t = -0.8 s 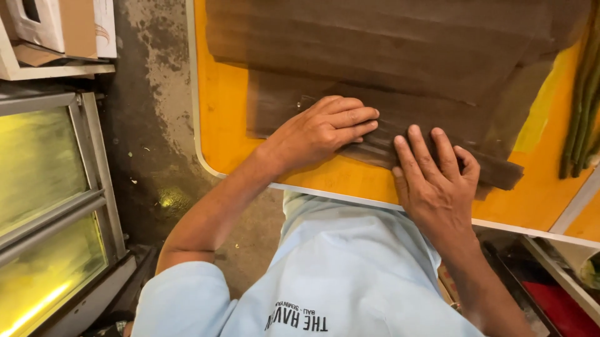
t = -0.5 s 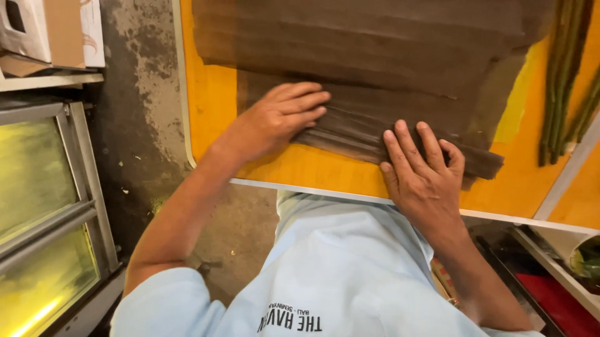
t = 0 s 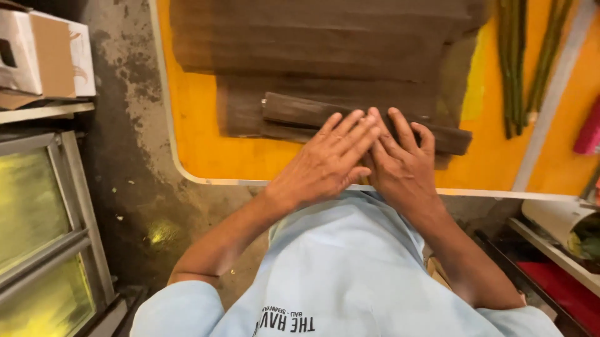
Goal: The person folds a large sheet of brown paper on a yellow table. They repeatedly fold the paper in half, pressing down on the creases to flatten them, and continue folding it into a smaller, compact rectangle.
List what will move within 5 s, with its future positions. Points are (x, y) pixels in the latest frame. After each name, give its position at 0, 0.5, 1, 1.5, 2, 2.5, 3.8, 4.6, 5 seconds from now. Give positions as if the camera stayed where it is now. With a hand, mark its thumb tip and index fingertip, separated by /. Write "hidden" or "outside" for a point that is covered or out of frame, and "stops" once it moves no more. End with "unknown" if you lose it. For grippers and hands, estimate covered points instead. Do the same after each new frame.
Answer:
folded brown paper strip: (367, 124) (362, 127) (368, 124) (372, 125) (373, 134) (356, 138) (351, 127) (352, 122) (354, 122)
left hand: (372, 172)/(380, 129) (320, 121)/(319, 114) (317, 126)/(325, 105) (312, 128)/(318, 116) (318, 135)/(314, 140) (304, 130)/(299, 137) (305, 120)/(306, 117) (302, 105)/(303, 105) (295, 106)/(296, 105)
right hand: (363, 145)/(363, 123) (412, 148)/(415, 134) (413, 142)/(418, 121) (409, 146)/(412, 119) (441, 133)/(450, 142) (407, 153)/(404, 153) (391, 130)/(387, 127) (390, 120)/(403, 115) (364, 133)/(350, 125)

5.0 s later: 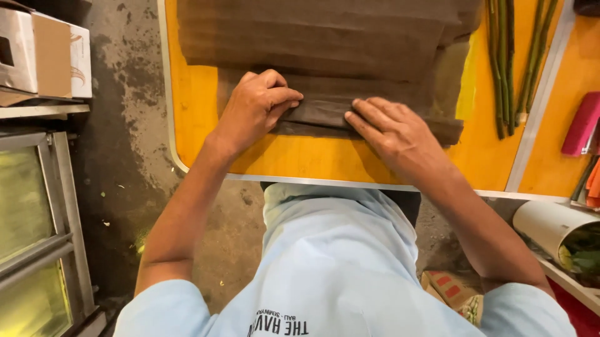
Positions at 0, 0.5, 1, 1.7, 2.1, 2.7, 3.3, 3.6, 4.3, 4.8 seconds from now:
folded brown paper strip: (353, 117) (352, 115) (361, 118) (363, 118) (361, 120) (364, 120) (362, 114) (363, 115) (366, 116) (360, 116)
left hand: (296, 101)/(297, 100) (287, 92)/(289, 90) (359, 160)/(347, 112) (364, 171)/(359, 116) (361, 170)/(356, 118) (360, 164)/(356, 117) (351, 125)/(351, 113) (352, 126)/(353, 113) (349, 124)/(350, 114) (340, 125)/(346, 114)
right hand: (363, 127)/(350, 119) (344, 133)/(341, 115) (344, 139)/(346, 121) (423, 158)/(425, 120) (351, 145)/(348, 120) (420, 143)/(420, 119) (410, 136)/(411, 128) (394, 141)/(385, 127) (439, 133)/(454, 108) (352, 136)/(349, 113)

